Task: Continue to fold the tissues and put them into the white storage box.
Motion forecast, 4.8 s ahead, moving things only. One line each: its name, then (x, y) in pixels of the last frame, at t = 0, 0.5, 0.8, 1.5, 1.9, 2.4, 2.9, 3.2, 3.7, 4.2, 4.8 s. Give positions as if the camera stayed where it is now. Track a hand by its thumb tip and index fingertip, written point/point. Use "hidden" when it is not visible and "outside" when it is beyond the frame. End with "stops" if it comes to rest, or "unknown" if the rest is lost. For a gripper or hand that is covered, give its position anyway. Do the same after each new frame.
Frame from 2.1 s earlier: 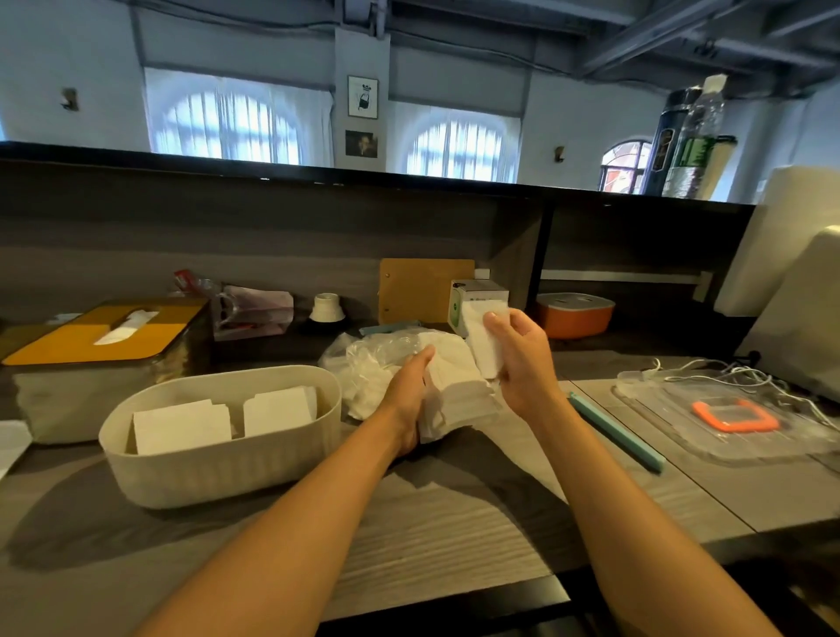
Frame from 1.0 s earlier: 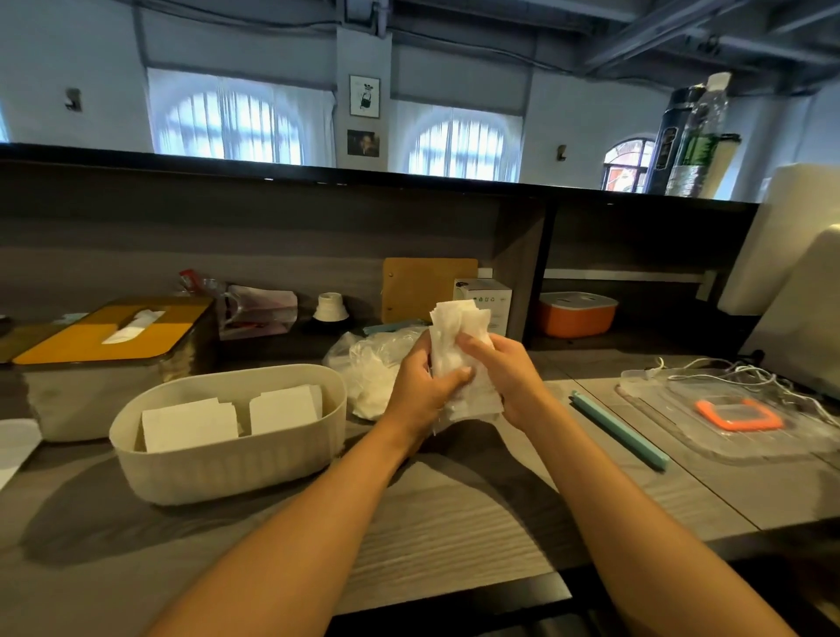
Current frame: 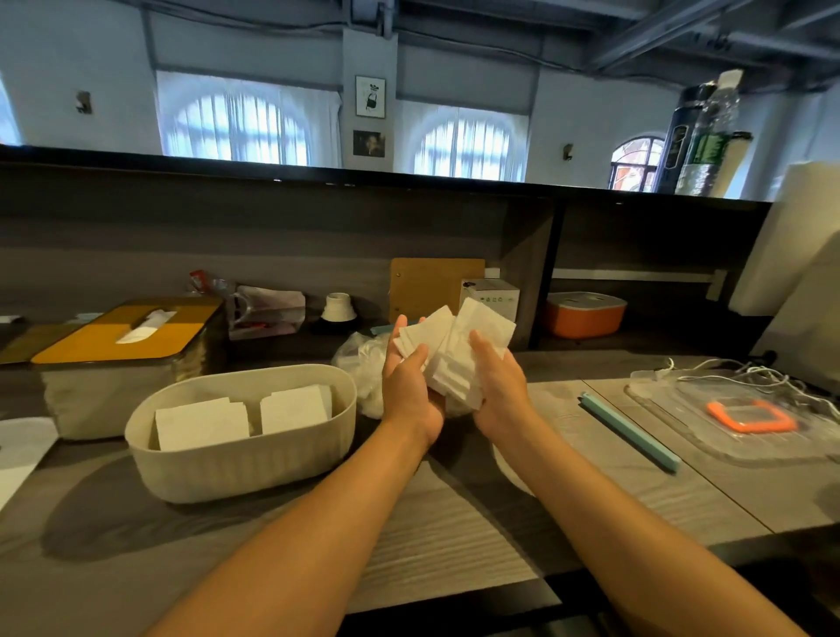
stack of white tissues: (457, 349) (462, 355) (473, 358) (469, 352) (480, 362) (480, 378) (467, 371) (456, 369) (459, 335) (475, 363) (473, 351)
left hand: (424, 345)/(406, 316) (411, 324)/(448, 333) (445, 363)/(455, 355) (472, 367)/(468, 357) (483, 371)/(469, 346) (468, 365)/(467, 346) (452, 373)/(457, 380) (447, 374)/(455, 388) (455, 342)/(447, 321) (441, 337)/(476, 353) (437, 335)/(468, 343)
right hand: (468, 335)/(472, 336) (459, 340)/(472, 317) (480, 342)/(491, 336) (469, 331)/(485, 305) (493, 303)/(502, 291) (482, 335)/(476, 327) (484, 313)/(464, 319) (491, 311)/(470, 315) (485, 317)/(479, 330) (474, 337)/(472, 328) (481, 325)/(487, 315)

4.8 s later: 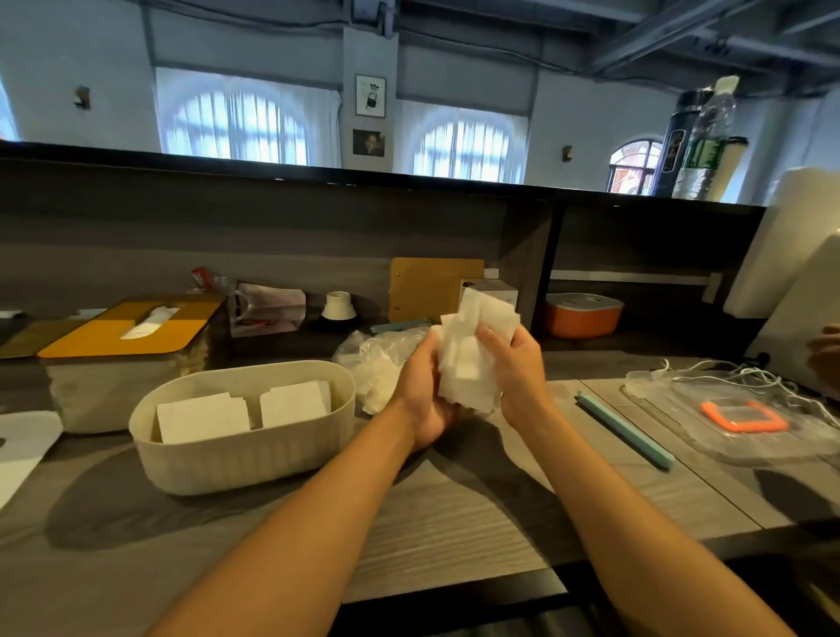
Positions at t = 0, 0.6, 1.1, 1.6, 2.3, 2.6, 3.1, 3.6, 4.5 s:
stack of white tissues: (472, 349) (498, 381) (502, 412) (504, 414) (505, 418) (507, 425) (499, 384) (509, 393) (503, 405)
left hand: (437, 333)/(468, 341) (479, 370)/(460, 343) (467, 357)/(473, 359) (466, 359)/(471, 356) (459, 365)/(472, 364) (471, 353)/(473, 394) (485, 358)/(481, 373) (501, 368)/(486, 371) (475, 355)/(470, 352)
right hand: (480, 324)/(487, 314) (507, 382)/(511, 356) (502, 359)/(502, 373) (515, 366)/(510, 373) (513, 376)/(502, 376) (519, 356)/(503, 381) (504, 376)/(511, 354) (534, 347)/(502, 353) (512, 362)/(525, 356)

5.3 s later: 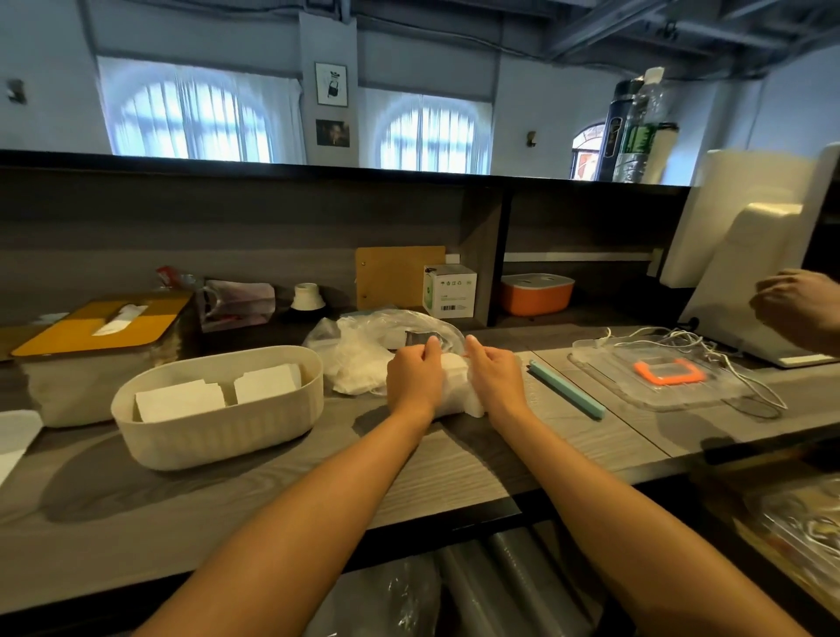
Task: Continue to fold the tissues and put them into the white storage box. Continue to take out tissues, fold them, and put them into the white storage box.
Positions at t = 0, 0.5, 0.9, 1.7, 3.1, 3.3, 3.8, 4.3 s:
stack of white tissues: (455, 385) (413, 374) (300, 346) (186, 364) (177, 384) stops
stack of white tissues: (358, 363) (358, 363) (358, 363) (358, 363) (358, 363) (358, 363) (358, 363) (393, 364)
clear plastic bag: (378, 341) (378, 341) (378, 341) (378, 341) (378, 341) (378, 341) (400, 348) (388, 346)
left hand: (431, 335)/(443, 369) (352, 308)/(375, 341) (283, 334)/(288, 326) (84, 312)/(118, 333) (230, 250)/(266, 267) (339, 278)/(348, 283) (381, 346)/(354, 344) (347, 337)/(357, 342)
right hand: (468, 336)/(460, 371) (417, 356)/(420, 333) (303, 328)/(317, 326) (191, 358)/(205, 363) (318, 265)/(285, 290) (387, 307)/(373, 318) (425, 336)/(425, 354) (386, 325)/(412, 338)

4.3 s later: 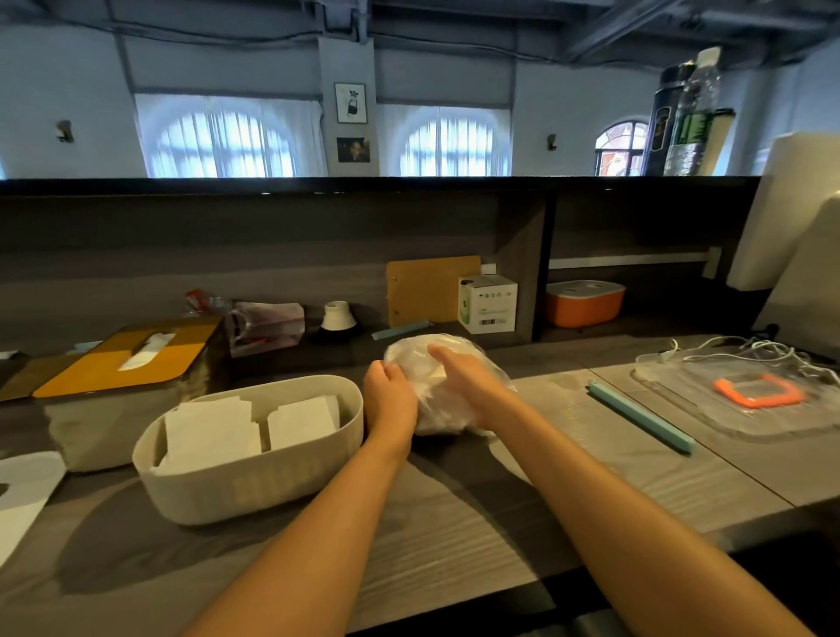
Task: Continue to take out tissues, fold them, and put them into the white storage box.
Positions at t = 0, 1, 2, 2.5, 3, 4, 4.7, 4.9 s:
stack of white tissues: (440, 394) (457, 392) (476, 386) (479, 350) (460, 390) (455, 358) (459, 367) (468, 361)
clear plastic bag: (433, 373) (429, 366) (370, 340) (362, 371) stops
left hand: (385, 362)/(395, 366) (378, 365)/(384, 372) (444, 322)/(431, 302) (417, 332)/(476, 361) (451, 357)/(443, 366) (408, 338)/(449, 343) (448, 350)/(453, 349) (474, 372)/(464, 359)
right hand: (427, 347)/(454, 360) (438, 347)/(451, 332) (476, 350)/(480, 358) (488, 315)/(477, 319) (447, 344)/(455, 352) (459, 338)/(468, 335) (454, 343)/(466, 345) (471, 330)/(481, 327)

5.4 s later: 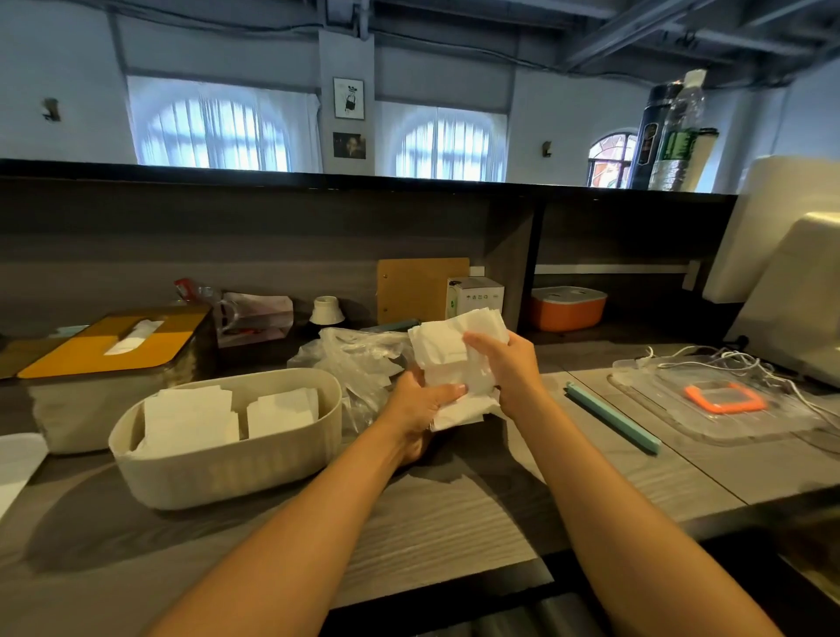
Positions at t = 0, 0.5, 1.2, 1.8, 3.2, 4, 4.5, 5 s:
stack of white tissues: (459, 366) (464, 349) (457, 358) (426, 359) (466, 336) (405, 357) (427, 362) (484, 383)
left hand: (469, 386)/(450, 361) (409, 347)/(423, 356) (440, 363)/(435, 344) (389, 341)/(417, 343) (394, 329)/(404, 334) (385, 345)/(388, 354) (413, 343)/(416, 349) (468, 386)/(459, 365)
right hand: (465, 330)/(476, 327) (493, 308)/(498, 298) (463, 327)/(467, 329) (434, 338)/(430, 329) (462, 330)/(473, 326) (443, 324)/(431, 370) (429, 343)/(423, 340) (495, 372)/(503, 343)

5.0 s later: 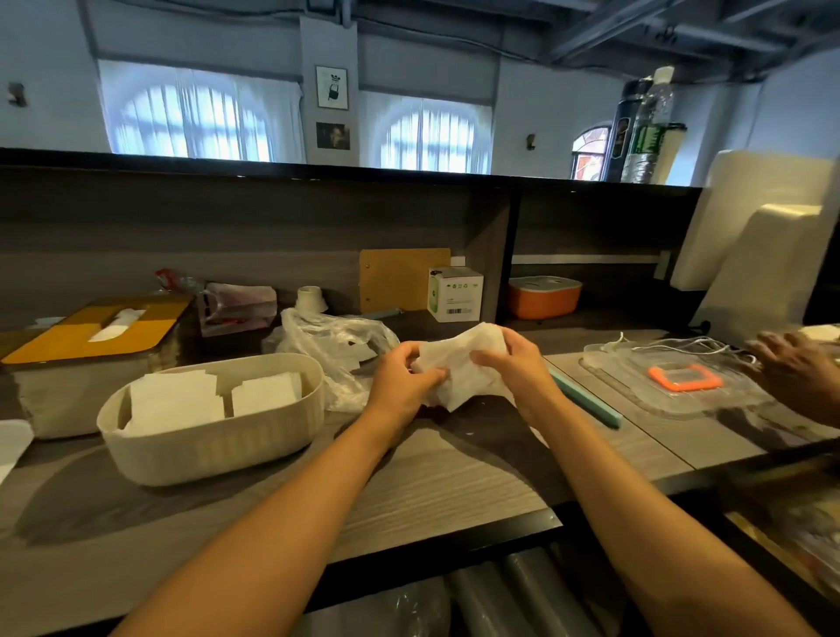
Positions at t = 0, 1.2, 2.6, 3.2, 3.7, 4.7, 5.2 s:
stack of white tissues: (461, 365) (453, 384) (450, 380) (465, 362) (424, 350) (453, 378) (464, 389)
left hand: (445, 367)/(436, 348) (409, 347)/(412, 334) (415, 323)/(422, 358) (460, 360)/(451, 355) (412, 339)/(405, 348) (415, 339)/(421, 338) (431, 340)/(442, 368)
right hand: (470, 354)/(479, 327) (467, 345)/(467, 337) (460, 328)/(451, 336) (474, 339)/(476, 339) (427, 370)/(422, 359) (473, 340)/(467, 336) (480, 351)/(466, 348)

